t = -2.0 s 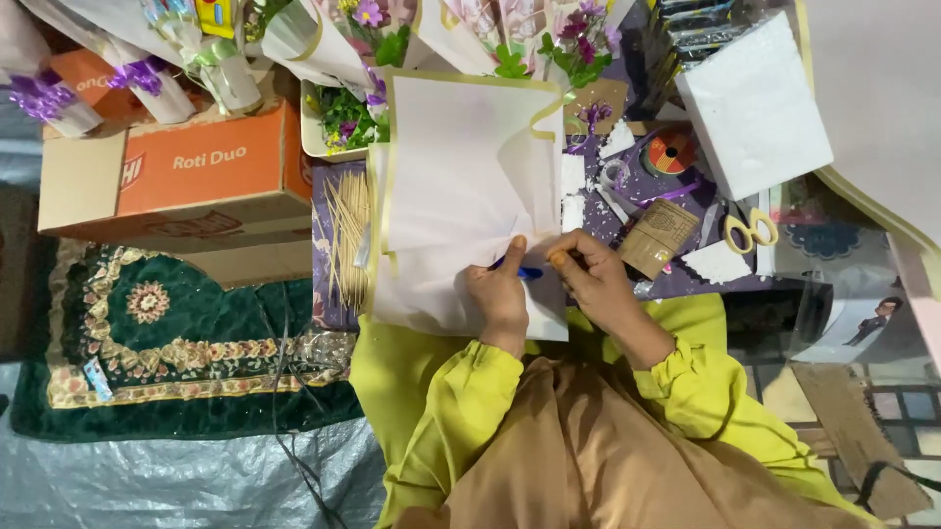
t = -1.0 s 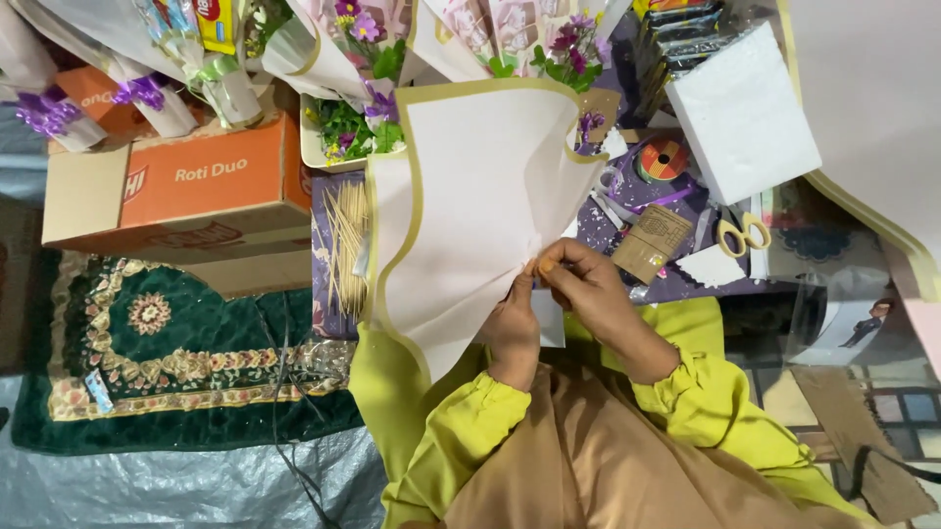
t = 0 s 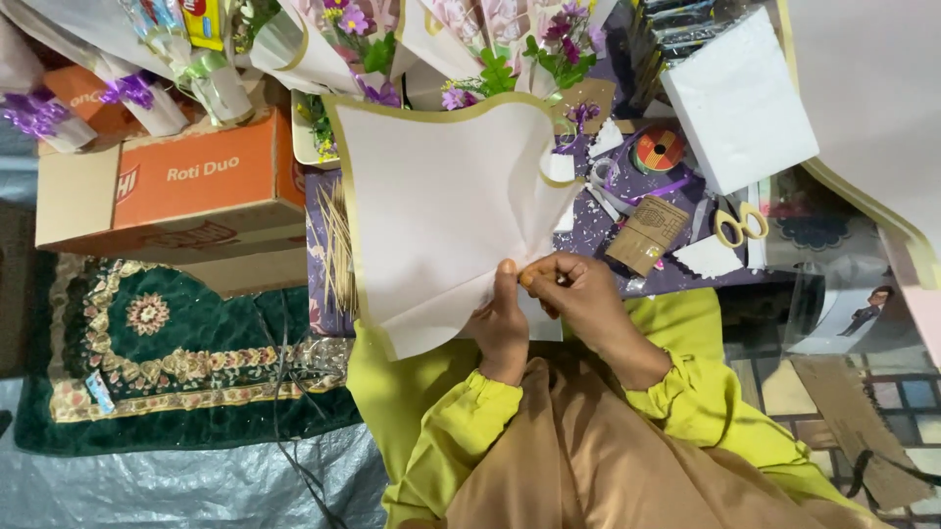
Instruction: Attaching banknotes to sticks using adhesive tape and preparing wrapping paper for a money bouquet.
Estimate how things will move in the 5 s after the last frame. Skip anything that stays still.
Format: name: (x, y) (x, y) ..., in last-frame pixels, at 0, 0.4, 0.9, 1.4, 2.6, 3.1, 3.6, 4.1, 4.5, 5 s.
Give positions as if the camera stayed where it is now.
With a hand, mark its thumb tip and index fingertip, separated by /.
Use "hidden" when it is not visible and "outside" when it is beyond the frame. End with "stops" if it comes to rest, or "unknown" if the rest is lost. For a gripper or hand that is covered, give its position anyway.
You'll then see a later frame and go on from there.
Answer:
pale pink gold-edged wrapping sheet: (441, 217) (435, 200) (434, 206) (424, 200) (455, 169) (492, 177) (503, 171) (515, 181) (511, 176) (483, 187)
cardboard-wrapped foam block: (647, 235) (647, 235) (647, 235) (647, 235) (647, 235) (638, 246) (537, 270) (531, 281) (521, 273) (523, 276)
left hand: (518, 273)/(497, 267) (508, 268)/(492, 262) (502, 266)/(481, 255) (490, 259)/(509, 266) (525, 252)/(523, 260) (523, 274)/(526, 297) (516, 278)/(503, 257) (489, 270)/(505, 257) (523, 278)/(511, 290) (528, 290)/(495, 325)
right hand: (529, 283)/(529, 277) (523, 282)/(526, 283) (524, 276)/(553, 267) (535, 277)/(540, 268) (548, 294)/(563, 259) (624, 279)/(624, 210) (522, 313)/(502, 252) (536, 322)/(496, 271) (545, 341)/(488, 277) (521, 307)/(545, 258)

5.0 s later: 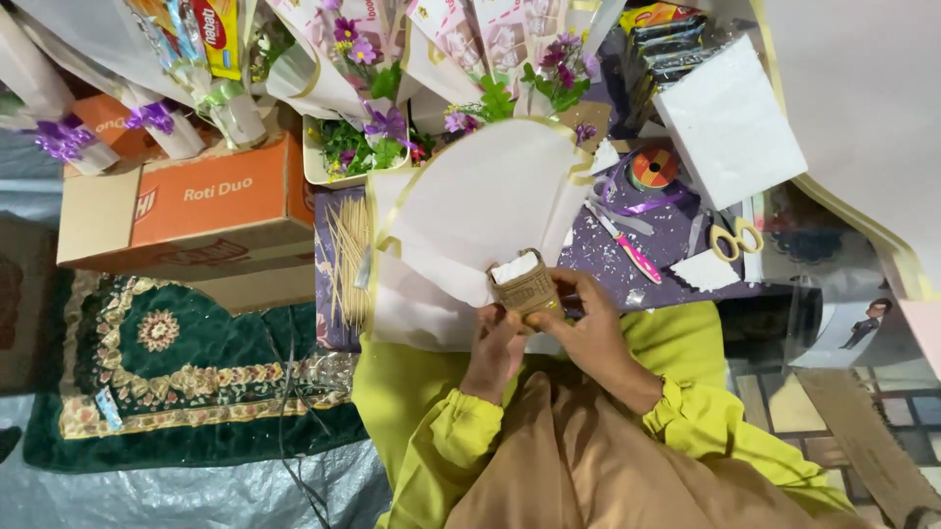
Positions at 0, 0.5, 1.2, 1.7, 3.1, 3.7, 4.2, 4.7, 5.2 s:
pale pink gold-edged wrapping sheet: (485, 206) (473, 187) (450, 182) (450, 197) (438, 272) (459, 221) (417, 259) (445, 183) (500, 173)
cardboard-wrapped foam block: (525, 291) (523, 298) (487, 262) (508, 296) (511, 319) (511, 308) (486, 307) (494, 313) (525, 311)
left hand: (529, 304)/(498, 339) (476, 288)/(521, 270) (468, 252)/(463, 241) (505, 305)/(523, 305) (524, 349)/(495, 295) (530, 338)/(497, 292) (496, 330)/(473, 295) (502, 334)/(477, 300) (537, 330)/(522, 301)
right hand: (524, 321)/(547, 273) (524, 324)/(547, 283) (567, 253)/(564, 231) (540, 291)/(539, 243) (515, 352)/(518, 289) (535, 282)/(530, 255) (509, 272)/(505, 248) (530, 264)/(525, 232) (559, 252)/(564, 235)

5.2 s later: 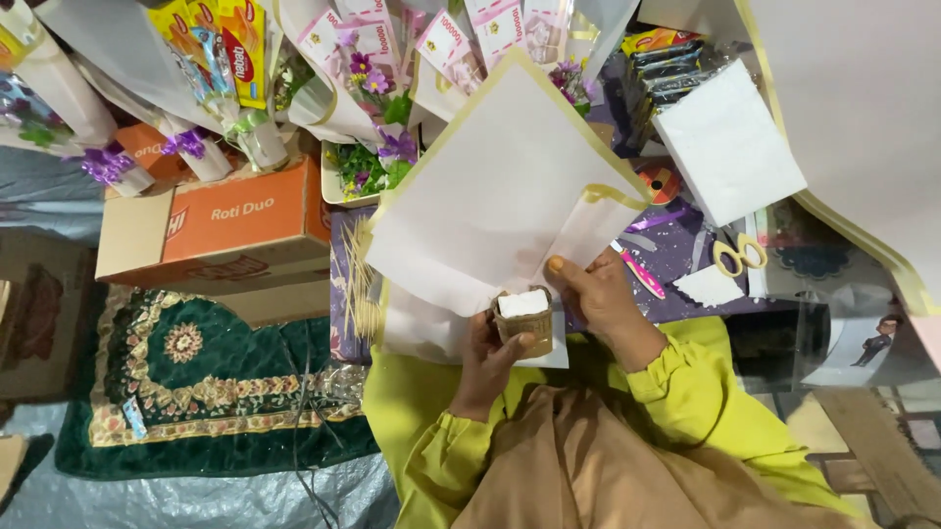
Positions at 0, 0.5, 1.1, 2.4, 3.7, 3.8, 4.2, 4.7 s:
pale pink gold-edged wrapping sheet: (500, 191) (511, 202) (511, 202) (415, 211) (458, 216) (461, 214) (471, 220) (395, 219)
cardboard-wrapped foam block: (523, 322) (536, 310) (531, 310) (511, 307) (526, 343) (528, 345) (539, 348) (488, 330)
left hand: (536, 340)/(521, 312) (572, 331)/(547, 331) (551, 328)/(539, 323) (490, 324)/(501, 296) (514, 310)/(510, 328) (520, 311)/(514, 327) (539, 328)/(528, 337) (471, 317)/(474, 346)
right hand: (557, 266)/(562, 249) (568, 291)/(568, 253) (589, 287)/(665, 180) (506, 344)/(518, 286) (526, 332)/(533, 288) (529, 326)/(536, 285) (533, 303)/(540, 284) (548, 283)/(546, 270)

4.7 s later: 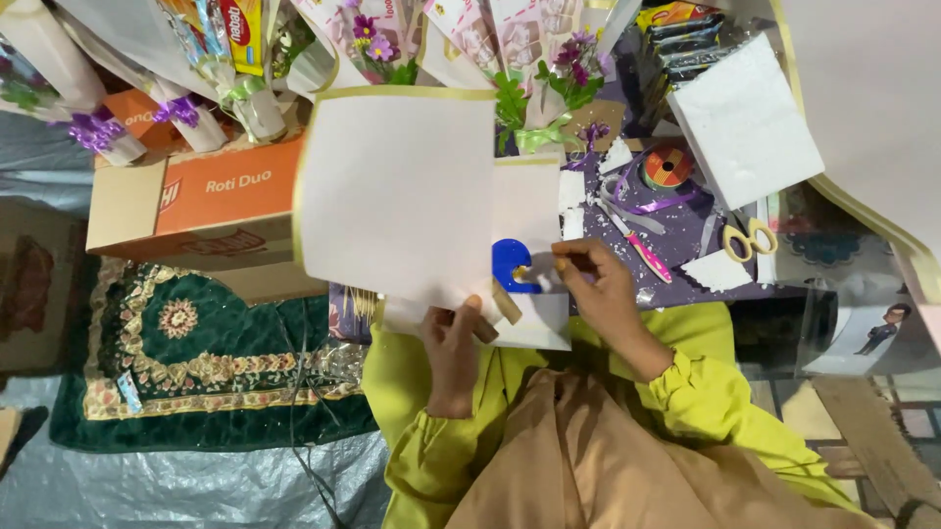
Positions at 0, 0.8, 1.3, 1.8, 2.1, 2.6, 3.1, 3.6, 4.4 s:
pale pink gold-edged wrapping sheet: (400, 194) (405, 185) (446, 167) (433, 201) (442, 218) (403, 197) (390, 183) (374, 145) (470, 149)
cardboard-wrapped foam block: (494, 310) (494, 302) (533, 301) (514, 309) (519, 322) (493, 302) (500, 285) (506, 270) (544, 289)
blue tape dispenser: (512, 264) (517, 261) (542, 257) (530, 284) (543, 305) (515, 268) stops
left hand: (477, 297)/(479, 326) (471, 295)/(467, 312) (506, 291)/(503, 297) (484, 306)/(487, 266) (497, 323)/(496, 274) (464, 304)/(478, 260) (465, 295)/(464, 271) (471, 274)/(510, 244) (538, 267)/(530, 278)
right hand: (556, 263)/(554, 250) (533, 279)/(540, 259) (560, 291)/(560, 274) (583, 307)/(561, 286) (557, 309)/(553, 311) (570, 318)/(571, 320) (578, 310)/(564, 316) (550, 310)/(564, 323) (570, 296)/(591, 296)

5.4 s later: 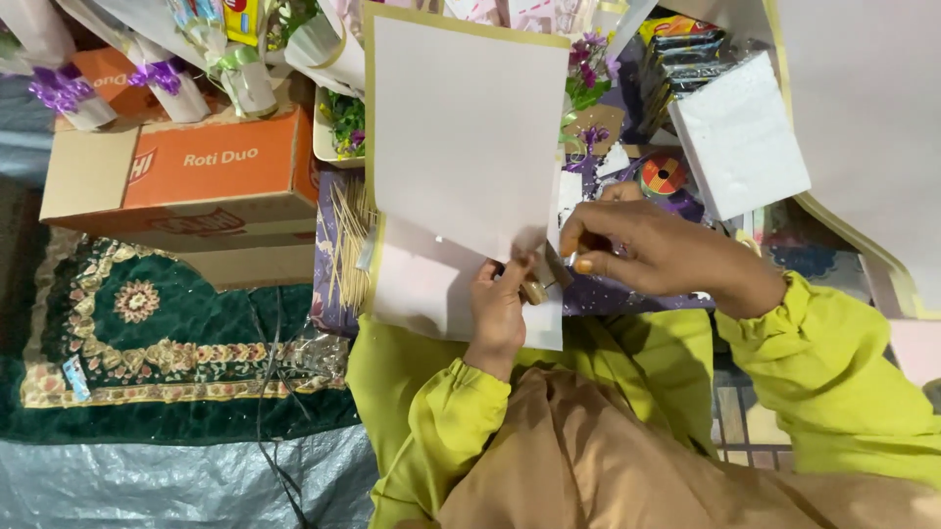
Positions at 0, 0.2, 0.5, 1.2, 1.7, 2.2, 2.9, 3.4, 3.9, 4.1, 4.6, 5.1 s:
pale pink gold-edged wrapping sheet: (465, 135) (473, 136) (477, 132) (483, 131) (461, 136) (478, 142) (464, 166) (466, 154) stops
right hand: (578, 264)/(579, 256) (539, 279)/(538, 264) (532, 271)/(533, 258) (556, 264)/(550, 254) (555, 239)/(590, 175) (552, 259)/(607, 190) (572, 247)/(628, 163) (561, 274)/(520, 221) (568, 270)/(516, 240) (571, 263)/(517, 235) (572, 258)/(515, 231) (558, 261)/(516, 225)

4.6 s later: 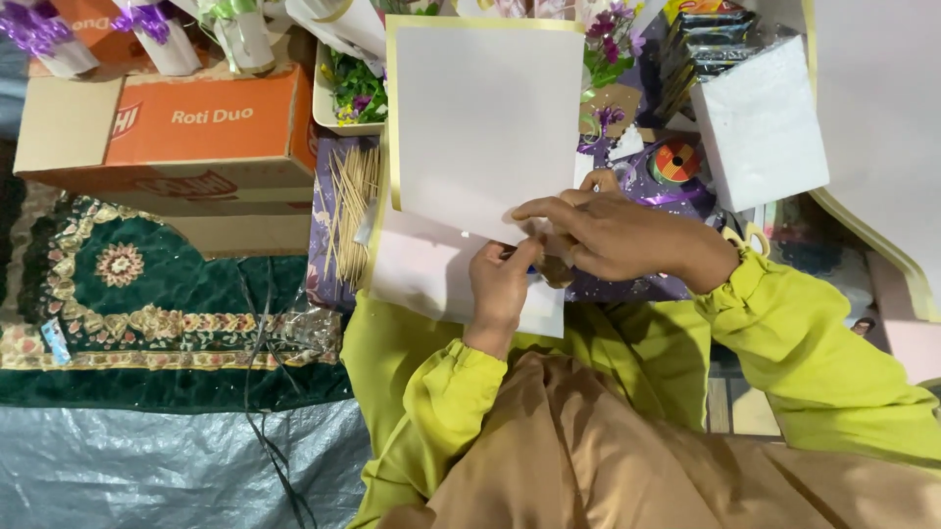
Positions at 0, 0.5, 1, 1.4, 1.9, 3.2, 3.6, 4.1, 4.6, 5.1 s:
pale pink gold-edged wrapping sheet: (485, 129) (483, 127) (476, 138) (485, 137) (514, 124) (484, 138) (485, 139) (482, 140) (480, 141) (436, 133)
cardboard-wrapped foam block: (554, 266) (556, 267) (557, 272) (559, 276) (567, 284) (560, 291) (558, 289) (557, 287) (542, 287) (508, 274)
blue tape dispenser: (529, 267) (529, 267) (529, 267) (529, 267) (529, 267) (529, 267) (529, 267) (529, 267) (529, 267) (547, 249)
left hand: (539, 246)/(536, 248) (545, 242)/(540, 242) (543, 246)/(536, 251) (545, 249)/(535, 256) (560, 258)/(552, 260) (533, 268)/(526, 256) (526, 267)/(520, 261) (525, 267)/(520, 260) (534, 277)/(522, 287) (486, 263)/(475, 275)
right hand: (583, 245)/(526, 214) (566, 248)/(526, 208) (557, 256)/(537, 174) (580, 256)/(571, 155) (607, 262)/(570, 168) (564, 258)/(571, 250) (545, 280)/(555, 255) (551, 278)/(556, 254) (549, 295)/(550, 260) (543, 279)/(546, 242)

